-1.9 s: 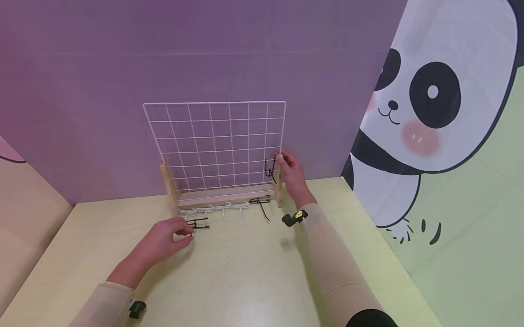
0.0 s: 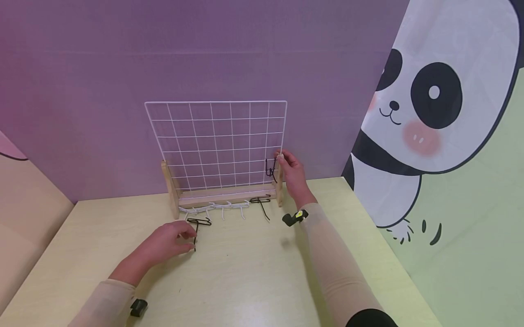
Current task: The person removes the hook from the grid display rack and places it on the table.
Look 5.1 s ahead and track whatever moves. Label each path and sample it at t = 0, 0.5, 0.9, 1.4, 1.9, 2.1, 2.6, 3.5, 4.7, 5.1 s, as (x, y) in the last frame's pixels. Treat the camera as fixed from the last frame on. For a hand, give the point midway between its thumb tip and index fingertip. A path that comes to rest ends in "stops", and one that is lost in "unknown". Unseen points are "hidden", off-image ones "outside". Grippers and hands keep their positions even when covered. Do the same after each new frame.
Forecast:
left hand: (191, 241) (194, 236) (202, 228) (219, 215) (241, 197) (252, 190) (266, 184) (270, 183) (268, 173) (264, 174)

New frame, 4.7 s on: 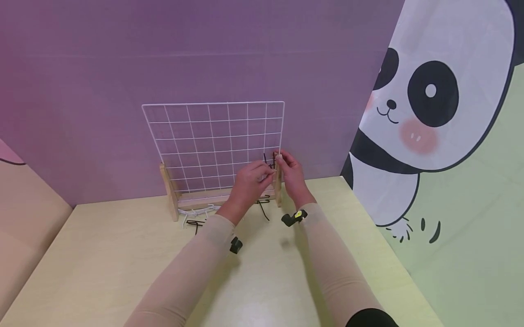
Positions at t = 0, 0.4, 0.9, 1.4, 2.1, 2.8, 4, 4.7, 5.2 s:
black wire hook: (270, 166) (268, 167) (263, 173) (248, 179) (232, 190) (226, 201) (229, 220) stops
left hand: (267, 174) (263, 175) (252, 175) (236, 180) (221, 193) (216, 205) (218, 225) (221, 232) (222, 237)

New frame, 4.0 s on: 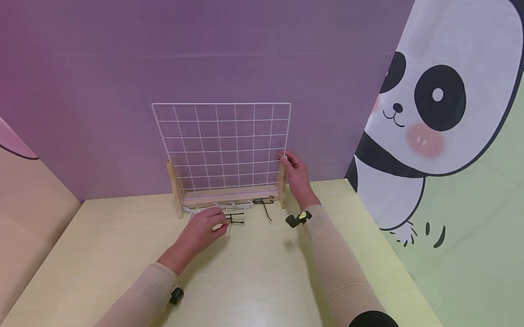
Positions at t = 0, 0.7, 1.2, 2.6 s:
left hand: (222, 223) (225, 230) (226, 235) (219, 234)

